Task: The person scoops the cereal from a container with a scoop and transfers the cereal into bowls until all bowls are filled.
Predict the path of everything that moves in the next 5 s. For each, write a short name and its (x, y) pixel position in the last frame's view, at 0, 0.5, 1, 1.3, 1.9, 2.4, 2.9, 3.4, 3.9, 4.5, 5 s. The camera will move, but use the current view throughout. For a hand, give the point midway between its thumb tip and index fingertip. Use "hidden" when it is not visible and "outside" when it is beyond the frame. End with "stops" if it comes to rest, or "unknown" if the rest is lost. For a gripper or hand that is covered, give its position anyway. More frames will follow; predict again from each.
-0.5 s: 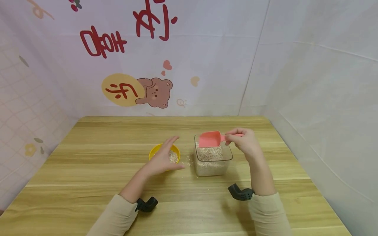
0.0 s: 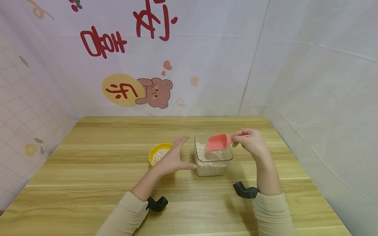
pink plastic scoop: (219, 142) (221, 146) (222, 148) (217, 150) (212, 151) (210, 150) (209, 147) (210, 146) (212, 144) (212, 141) (208, 140)
right hand: (233, 139) (234, 142) (233, 144) (229, 146) (221, 148) (219, 146) (220, 144) (223, 142) (225, 140) (225, 139) (222, 137)

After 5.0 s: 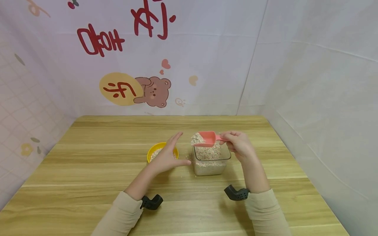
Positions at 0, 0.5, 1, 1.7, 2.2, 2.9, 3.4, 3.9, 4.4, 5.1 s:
pink plastic scoop: (207, 139) (201, 139) (191, 141) (181, 143) (176, 144) (175, 140) (177, 143) (179, 144) (185, 143) (200, 139)
left hand: (188, 146) (176, 149) (165, 152) (159, 156) (158, 156) unknown
right hand: (221, 136) (214, 138) (204, 139) (192, 139) (185, 138) (184, 135) (186, 137) (190, 138) (198, 138) (214, 136)

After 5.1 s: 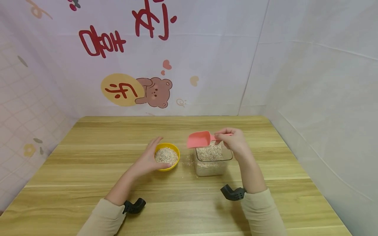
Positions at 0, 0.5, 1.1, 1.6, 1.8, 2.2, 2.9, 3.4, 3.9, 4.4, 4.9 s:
pink plastic scoop: (201, 139) (211, 138) (220, 140) (219, 142) (219, 143) (216, 145) (209, 146) (207, 147) (208, 145) (209, 144) (211, 142)
left hand: (167, 151) (179, 150) (193, 149) (199, 148) stops
right hand: (216, 136) (226, 136) (233, 138) (231, 139) (230, 139) (224, 142) (215, 143) (214, 142) (219, 140) (222, 139) (224, 138)

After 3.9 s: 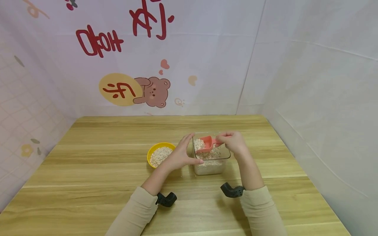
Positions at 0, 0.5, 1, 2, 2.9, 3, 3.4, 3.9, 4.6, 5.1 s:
pink plastic scoop: (206, 144) (207, 143) (209, 141) (207, 139) (194, 142) (193, 142) (187, 143) (181, 144) (174, 145) (173, 144)
right hand: (217, 139) (220, 138) (222, 137) (221, 135) (207, 140) (206, 140) (200, 140) (194, 139) (184, 139) (180, 139)

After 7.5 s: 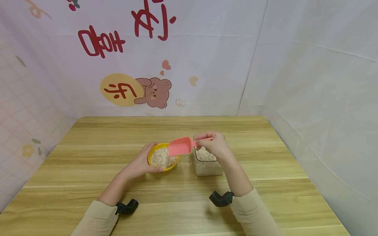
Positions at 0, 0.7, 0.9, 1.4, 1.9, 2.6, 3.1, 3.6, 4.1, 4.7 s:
pink plastic scoop: (182, 146) (199, 138) (203, 138) (216, 138) (218, 141) (216, 145) (215, 148) (211, 149) (209, 150) (206, 149)
left hand: (160, 155) (167, 153) (169, 154) (179, 154) (189, 152) (199, 150) unknown
right hand: (196, 142) (214, 136) (218, 136) (229, 136) (231, 138) (227, 141) (226, 142) (220, 145) (216, 146) (211, 145)

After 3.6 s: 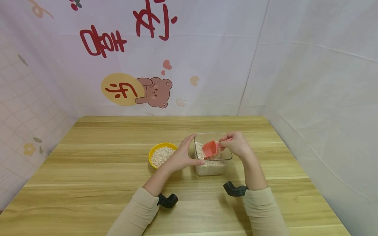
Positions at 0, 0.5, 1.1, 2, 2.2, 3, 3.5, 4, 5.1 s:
pink plastic scoop: (211, 148) (209, 149) (206, 148) (207, 143) (208, 142) (210, 140) (211, 138) (209, 136) (194, 140)
right hand: (221, 144) (216, 146) (212, 145) (218, 139) (220, 138) (223, 136) (224, 136) (222, 135) (207, 138)

